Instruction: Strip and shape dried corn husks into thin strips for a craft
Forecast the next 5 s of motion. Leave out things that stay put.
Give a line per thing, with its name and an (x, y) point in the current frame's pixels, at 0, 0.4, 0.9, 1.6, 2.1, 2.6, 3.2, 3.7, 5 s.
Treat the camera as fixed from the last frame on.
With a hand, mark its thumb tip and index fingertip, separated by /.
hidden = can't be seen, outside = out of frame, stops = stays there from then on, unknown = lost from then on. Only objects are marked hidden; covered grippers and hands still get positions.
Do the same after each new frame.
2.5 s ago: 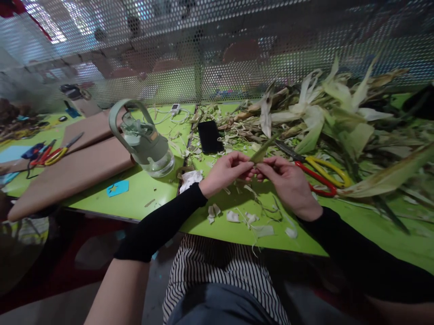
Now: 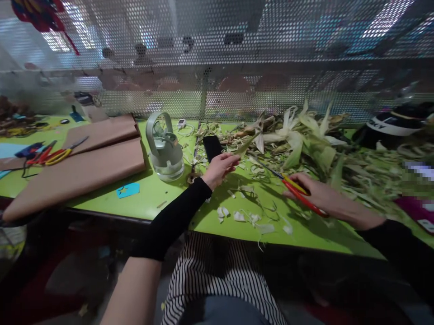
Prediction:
scissors with red and yellow handles: (292, 185) (282, 185) (284, 178) (288, 168) (321, 173) stops
narrow pale green corn husk piece: (245, 146) (246, 155) (242, 158) (245, 162) (249, 166) (249, 168) hidden hidden (257, 167)
left hand: (240, 155)/(235, 157) (245, 159)/(234, 152) (248, 163)/(232, 154) (250, 163)/(243, 160) (254, 165)/(244, 166) (255, 168)/(243, 170) (214, 159)/(210, 162) (210, 167)/(211, 169) (246, 176)/(250, 170)

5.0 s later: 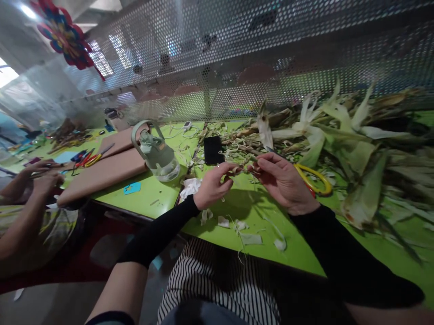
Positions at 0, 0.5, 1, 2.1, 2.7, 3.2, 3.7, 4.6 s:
left hand: (233, 178)/(237, 171) (244, 176)/(237, 171) (242, 170)/(232, 164) (240, 172)/(234, 164) (237, 168)/(233, 170) (240, 172)/(235, 166) (240, 173)/(232, 165) (240, 175)/(238, 164)
right hand: (254, 160)/(260, 163) (244, 179)/(248, 178) (251, 162)/(254, 162) (249, 165)/(253, 163) (244, 170)/(245, 169) (257, 161)/(261, 159) (257, 164)/(261, 162) (243, 173)/(242, 172)

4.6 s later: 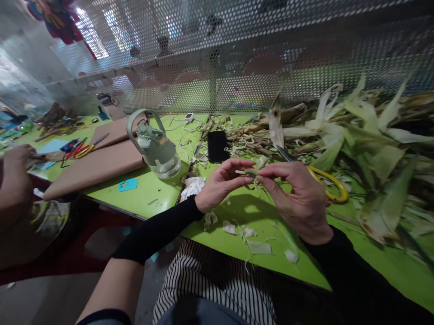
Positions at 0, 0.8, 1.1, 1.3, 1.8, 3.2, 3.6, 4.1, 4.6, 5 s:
narrow pale green corn husk piece: (256, 172) (256, 178) (254, 175) (252, 178) (252, 176) (254, 173) (247, 174) (245, 175) (246, 176) (249, 174)
left hand: (255, 179)/(251, 166) (254, 178)/(246, 172) (254, 180)/(248, 175) (254, 186)/(248, 178) (250, 181)/(247, 169) (254, 179)/(252, 170) (252, 174)/(245, 173) (243, 178)/(245, 175) stops
right hand: (257, 176)/(256, 175) (258, 178)/(252, 177) (255, 179)/(254, 182) (252, 177)/(255, 181) (252, 174)/(267, 172) (254, 175)/(257, 177) (242, 182)/(248, 178) (248, 180)/(245, 182) (249, 181)/(248, 185) (253, 174)/(251, 175)

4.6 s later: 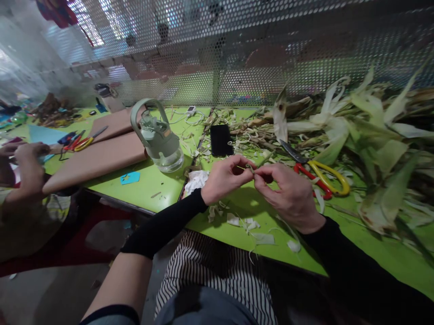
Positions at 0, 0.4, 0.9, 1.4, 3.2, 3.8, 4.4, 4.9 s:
scissors with red and yellow handles: (315, 172) (315, 172) (307, 168) (309, 171) (305, 178) (335, 188) stops
narrow pale green corn husk piece: (252, 170) (255, 167) (258, 162) (242, 156) (244, 160) (248, 162) (252, 162) (237, 163)
left hand: (251, 172)/(253, 169) (251, 171)/(252, 168) (244, 162)/(246, 161) (236, 152)/(236, 153) (244, 155)/(235, 149) (249, 160)/(246, 158) (250, 162)/(247, 160) (230, 165)/(228, 164)
right hand: (256, 175)/(254, 179) (260, 168)/(258, 169) (313, 177)/(318, 176) (298, 179)/(311, 177) (291, 179)/(307, 187) (246, 167)/(245, 162) (249, 163)/(250, 164) (251, 162)/(252, 162)

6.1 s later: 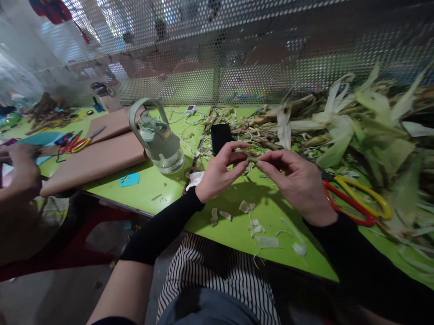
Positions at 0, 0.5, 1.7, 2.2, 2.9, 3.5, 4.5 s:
narrow pale green corn husk piece: (252, 158) (253, 161) (250, 164) (247, 167) (247, 168) (246, 170) (267, 169)
left hand: (251, 163)/(249, 149) (254, 165)/(249, 148) (253, 165)/(249, 157) (256, 172)/(251, 158) (253, 166)/(248, 164) (251, 172)/(245, 161) (263, 172)/(254, 168)
right hand: (257, 162)/(256, 161) (255, 162)/(257, 164) (252, 162)/(253, 166) (252, 162)/(254, 168) (254, 165)/(253, 167) (250, 174)/(254, 181) (256, 167)/(260, 174)

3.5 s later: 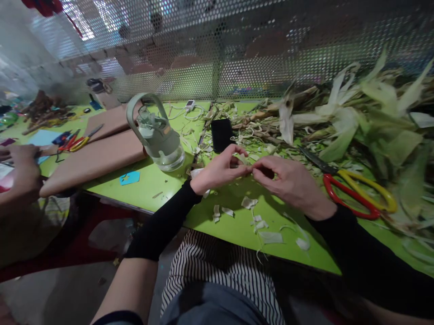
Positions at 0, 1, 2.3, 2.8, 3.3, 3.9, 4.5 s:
narrow pale green corn husk piece: (248, 165) (271, 164) (250, 163) (248, 169) (252, 168) (218, 138) (213, 137)
left hand: (253, 168)/(246, 156) (266, 167)/(256, 163) (250, 166)/(246, 162) (242, 171)/(245, 168) (252, 174)/(248, 169) (219, 131)/(211, 134) (211, 118)/(205, 127)
right hand: (253, 169)/(256, 176) (258, 162)/(263, 170) (254, 165)/(254, 172) (249, 168)/(254, 177) (256, 169)/(261, 179) (272, 153)/(282, 158) (272, 160)/(276, 163)

